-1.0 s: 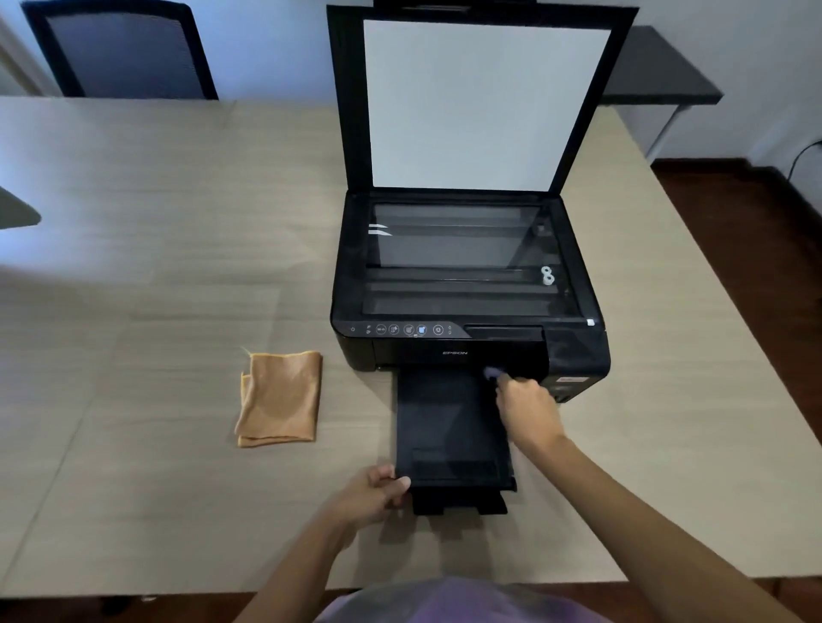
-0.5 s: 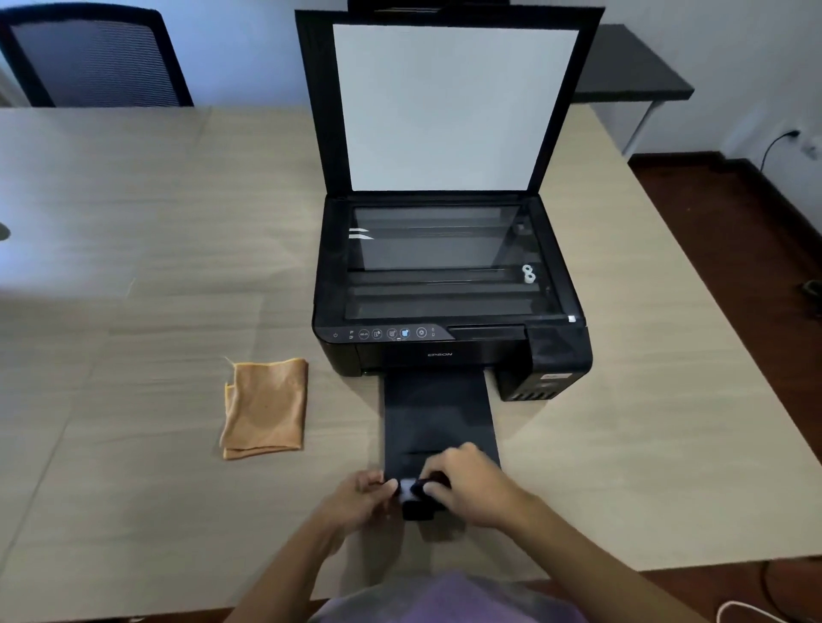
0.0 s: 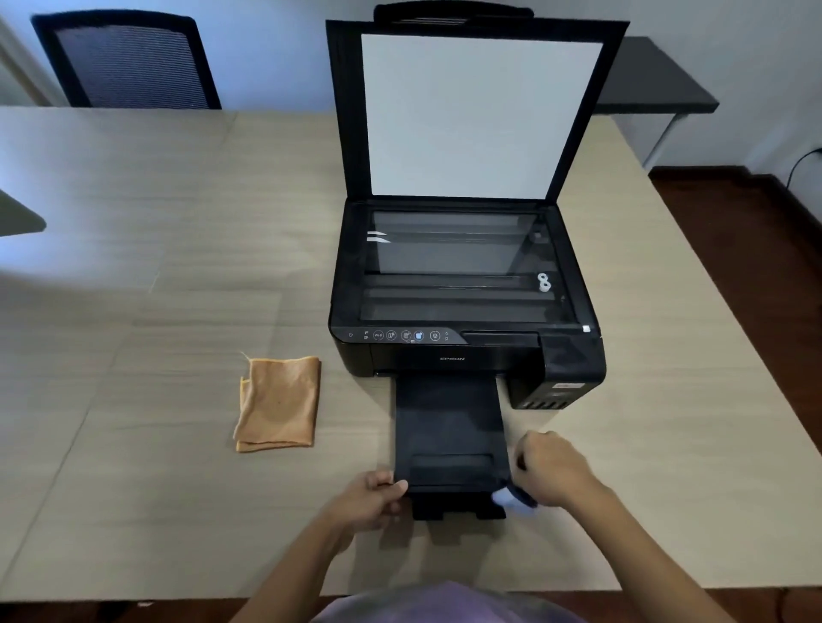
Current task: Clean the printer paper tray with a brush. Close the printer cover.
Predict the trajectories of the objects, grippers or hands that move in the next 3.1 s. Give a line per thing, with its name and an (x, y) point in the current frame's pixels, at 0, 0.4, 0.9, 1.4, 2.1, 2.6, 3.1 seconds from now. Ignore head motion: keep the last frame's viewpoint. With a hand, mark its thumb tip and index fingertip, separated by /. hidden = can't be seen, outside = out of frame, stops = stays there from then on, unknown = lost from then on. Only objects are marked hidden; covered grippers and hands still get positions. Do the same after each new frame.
small black brush with pale bristles: (519, 495) (358, 461) (269, 495) (273, 487) stops
black printer cover with white lining: (471, 113) (471, 113) (471, 113) (471, 113) (479, 130) (469, 243) (466, 264)
left hand: (405, 486)/(395, 494) (342, 446)/(348, 442) (270, 500)/(254, 500) (224, 205)/(250, 224) (320, 52)/(333, 79) (330, 285)/(334, 262) (346, 303)/(358, 293)
right hand: (523, 472)/(529, 471) (366, 448)/(372, 459) (313, 492)/(306, 502) (552, 188)/(549, 235) (653, 62)/(630, 74) (610, 300)/(599, 282) (587, 322)/(580, 316)

